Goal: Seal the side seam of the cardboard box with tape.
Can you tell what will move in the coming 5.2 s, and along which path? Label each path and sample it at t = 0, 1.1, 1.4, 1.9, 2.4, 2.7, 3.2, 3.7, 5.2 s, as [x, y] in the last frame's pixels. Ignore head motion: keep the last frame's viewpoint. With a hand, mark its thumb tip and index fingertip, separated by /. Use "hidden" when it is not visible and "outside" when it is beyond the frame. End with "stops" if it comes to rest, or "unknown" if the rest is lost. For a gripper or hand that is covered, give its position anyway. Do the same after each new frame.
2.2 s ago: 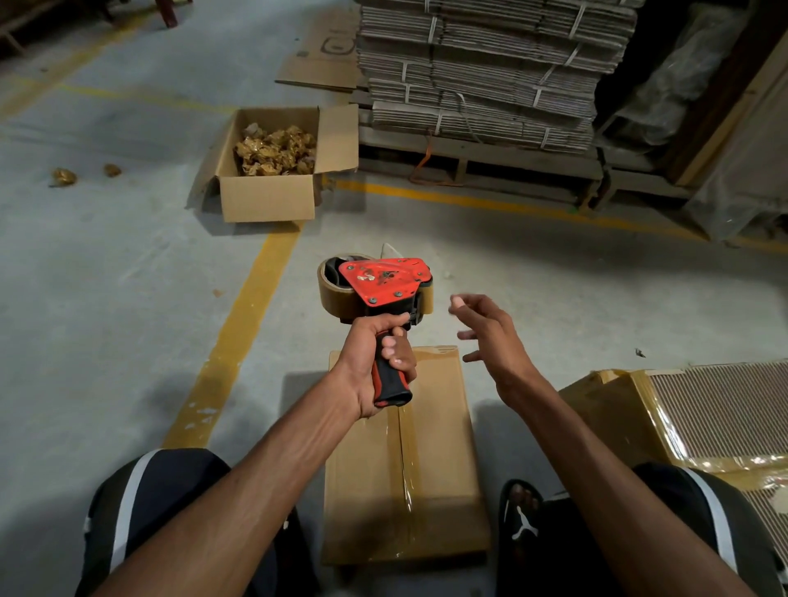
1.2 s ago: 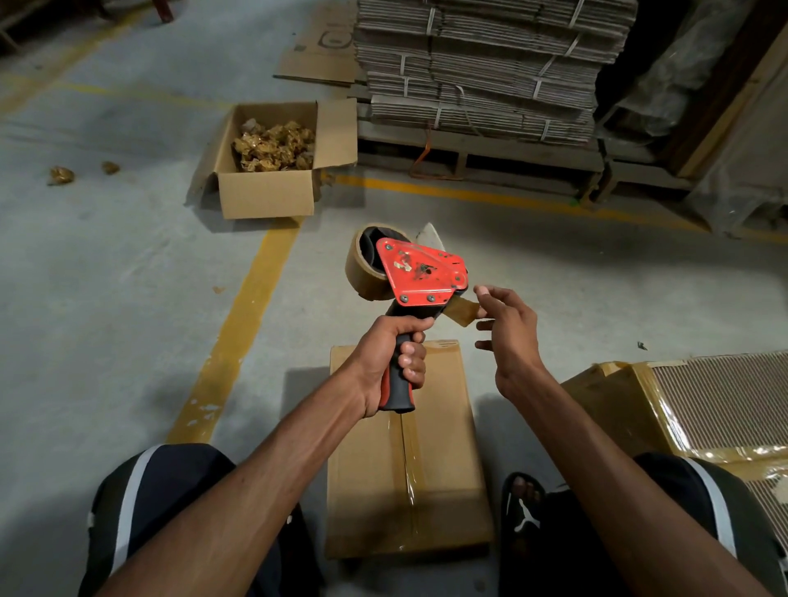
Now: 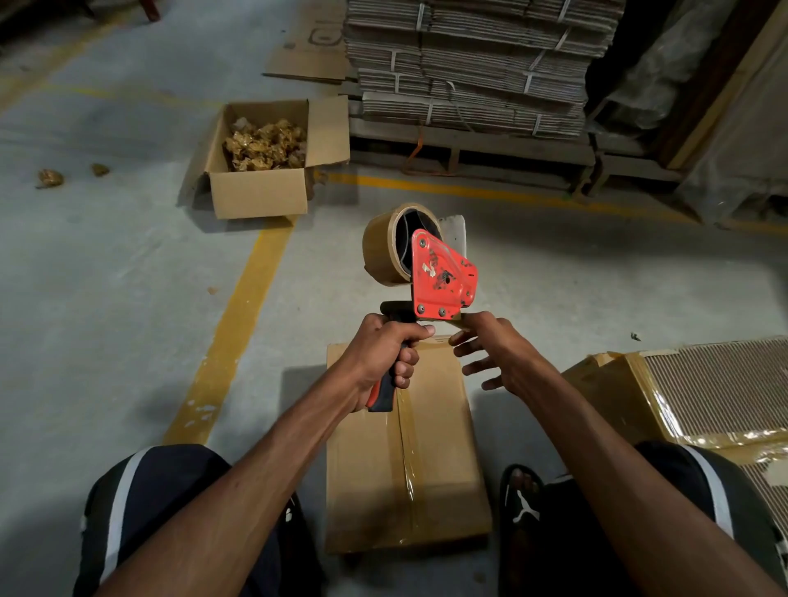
red tape dispenser with brown tape roll: [420, 283] [439, 308] [439, 314] [443, 315] [429, 295] [417, 305] [418, 319] [424, 319] [369, 307]
taped brown cardboard box: [404, 443] [404, 443] [404, 443] [404, 443] [404, 443] [404, 443] [404, 443] [402, 439] [402, 417]
left hand: [432, 332]/[411, 343] [429, 357]/[415, 366] [417, 368]/[403, 375] [415, 361]/[403, 361] [393, 335]/[390, 333] [382, 331]/[377, 326] [388, 334]/[382, 328] [392, 333]/[388, 323] [352, 336]/[350, 336]
right hand: [456, 315]/[450, 346] [491, 335]/[481, 336] [495, 341]/[489, 340] [499, 337]/[496, 335] [491, 306]/[497, 320] [460, 326]/[464, 330] [453, 332]/[480, 314] [459, 332]/[482, 318] [400, 312]/[404, 309]

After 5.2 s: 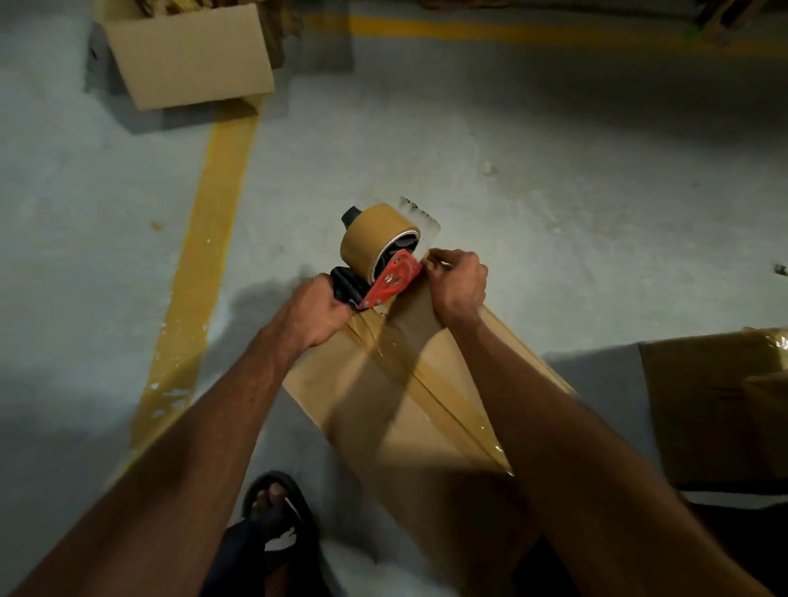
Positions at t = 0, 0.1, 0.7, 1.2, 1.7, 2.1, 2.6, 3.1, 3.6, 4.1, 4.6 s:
red tape dispenser with brown tape roll: [378, 259] [357, 261] [338, 279] [327, 298] [308, 341] [309, 332] [295, 363] [283, 390] [283, 398] [265, 439] [264, 451]
taped brown cardboard box: [433, 406] [436, 394] [442, 387] [439, 390] [440, 388] [446, 387] [438, 386] [433, 409] [424, 423] [426, 424] [416, 416]
left hand: [354, 308]/[351, 307] [339, 319]/[336, 314] [316, 328]/[306, 329] [307, 353]/[296, 350] [281, 404]/[267, 400] [281, 401]/[265, 402] [257, 437]/[241, 438] [243, 478]/[229, 477] [235, 489]/[223, 484] [226, 538]/[216, 529] [237, 525]/[225, 512]
right hand: [428, 259]/[433, 252] [407, 256]/[408, 250] [374, 256]/[374, 248] [367, 251]/[373, 246] [359, 260]/[372, 251] [357, 355]/[343, 320] [342, 361]/[335, 313] [330, 398]/[313, 358] [297, 435]/[305, 383] [317, 439]/[305, 371] [187, 504]/[274, 412]

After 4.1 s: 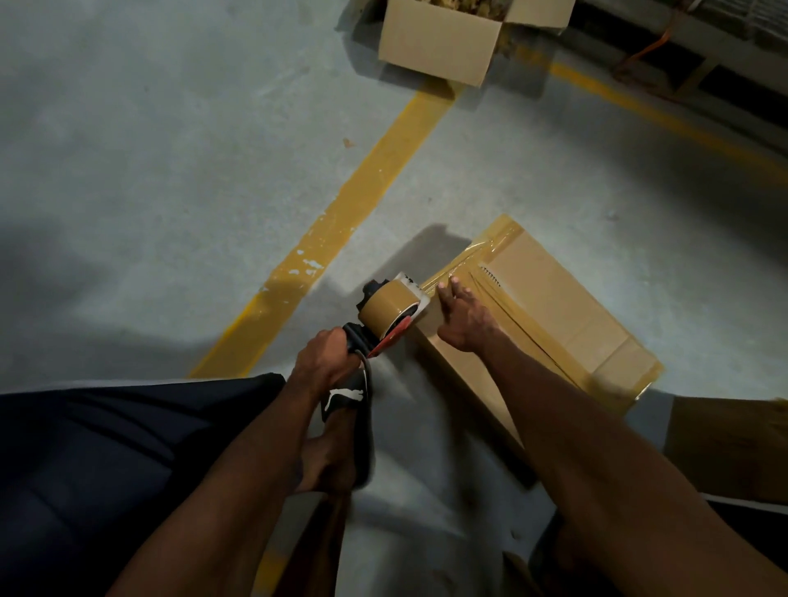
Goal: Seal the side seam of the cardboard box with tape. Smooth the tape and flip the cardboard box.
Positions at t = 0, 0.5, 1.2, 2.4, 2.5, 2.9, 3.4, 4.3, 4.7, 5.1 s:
red tape dispenser with brown tape roll: [385, 316] [382, 325] [392, 335] [361, 296] stops
taped brown cardboard box: [532, 341] [527, 333] [527, 333] [525, 332] [524, 332] [523, 339] [524, 332] [512, 399] [516, 394] [517, 387]
left hand: [358, 355]/[349, 348] [358, 355]/[349, 346] [361, 358]/[351, 351] [430, 319]/[410, 320] [422, 320]/[403, 319] [418, 318]/[402, 312] [425, 300]/[416, 301] [466, 308]/[461, 291] [455, 276]/[457, 282] [475, 276]/[476, 272]
right hand: [434, 328]/[442, 281] [379, 306]/[416, 295] [371, 349]/[415, 336] [422, 367]/[423, 329] [431, 363]/[424, 332] [510, 304]/[507, 282] [523, 300]/[535, 265] [560, 350]/[573, 328] [562, 333]/[580, 322] [543, 322]/[554, 307]

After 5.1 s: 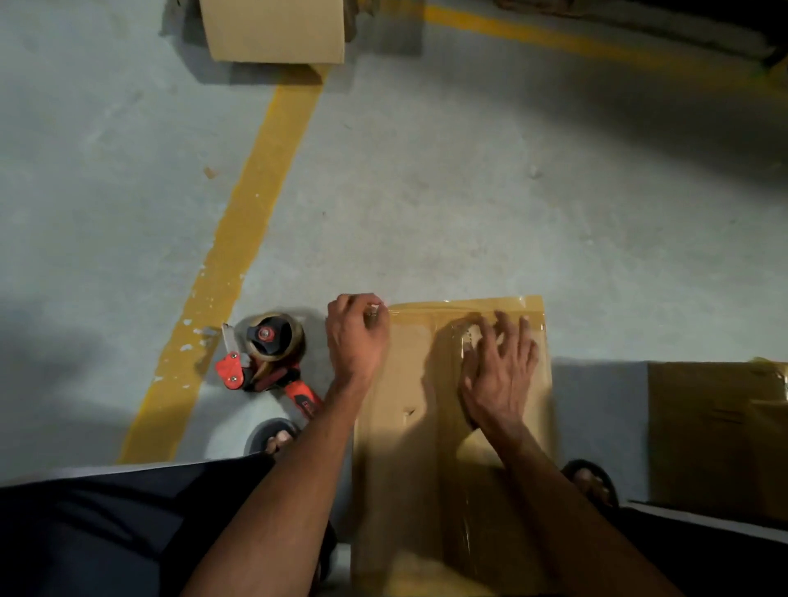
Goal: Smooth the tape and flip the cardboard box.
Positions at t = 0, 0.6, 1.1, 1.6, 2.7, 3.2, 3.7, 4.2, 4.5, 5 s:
taped brown cardboard box: [453, 441] [454, 434] [460, 435] [457, 427] [458, 425] [456, 436] [454, 445] stops
left hand: [380, 308]/[379, 303] [385, 301]/[379, 325] [384, 298]/[380, 328] [379, 300]/[391, 309] [419, 309]/[403, 310] [422, 316]/[399, 312] [419, 319]/[414, 309] [420, 319]/[415, 307] [434, 340]/[428, 304] [441, 355]/[422, 305]
right hand: [470, 345]/[481, 319] [416, 305]/[425, 325] [490, 293]/[498, 318] [490, 290]/[489, 300] [478, 307]/[480, 311] [471, 314]/[481, 309] [471, 317]/[467, 312] [469, 320]/[460, 306] [458, 327]/[453, 303] [451, 355]/[452, 304]

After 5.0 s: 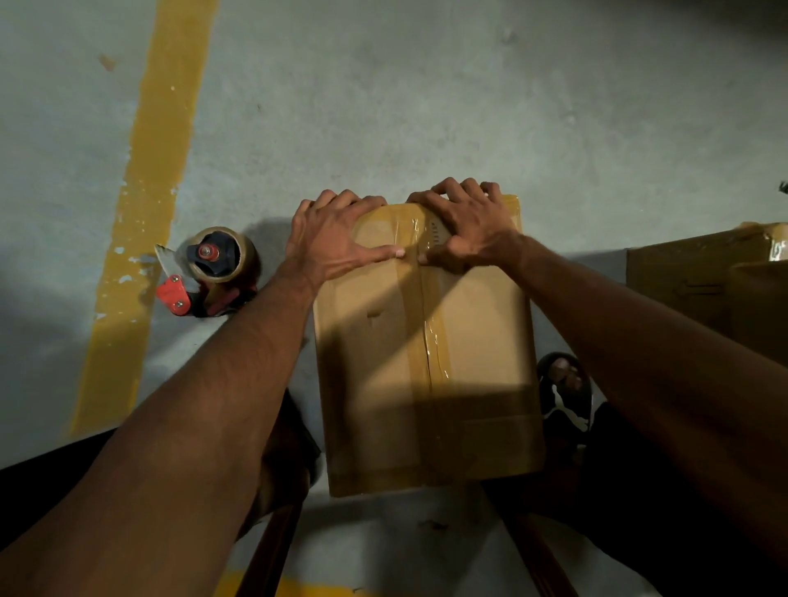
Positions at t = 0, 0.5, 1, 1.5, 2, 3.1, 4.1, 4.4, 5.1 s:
taped brown cardboard box: [426, 343] [426, 346] [423, 371] [436, 423] outside outside hidden hidden hidden
left hand: [404, 253]/[381, 202] [403, 277]/[381, 203] [404, 352]/[363, 296] [383, 477]/[340, 399] [366, 479]/[301, 401] [359, 461]/[273, 363] unknown
right hand: [416, 252]/[416, 199] [414, 268]/[415, 200] [431, 355]/[440, 300] [482, 486]/[552, 408] [537, 508]/[645, 395] [567, 535]/[696, 420] unknown

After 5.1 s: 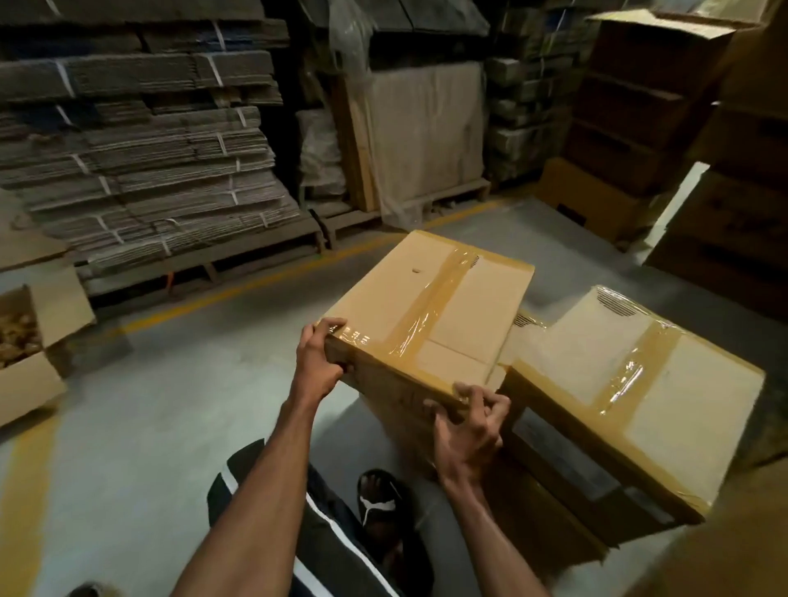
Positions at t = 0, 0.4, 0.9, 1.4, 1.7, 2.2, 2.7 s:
taped brown cardboard box: [428, 318] [431, 322] [437, 321] [441, 322] [438, 332] [413, 356] [413, 356]
left hand: [342, 375]/[349, 325] [353, 368]/[331, 345] [370, 375]/[360, 350] [373, 380]/[366, 347] [364, 373]/[362, 353] [141, 415]/[149, 396] [102, 535]/[107, 525]
right hand: [425, 405]/[454, 390] [429, 413]/[452, 401] [433, 413]/[452, 394] [436, 410]/[456, 388] [422, 412]/[443, 390] [172, 398]/[183, 373] [126, 509]/[131, 494]

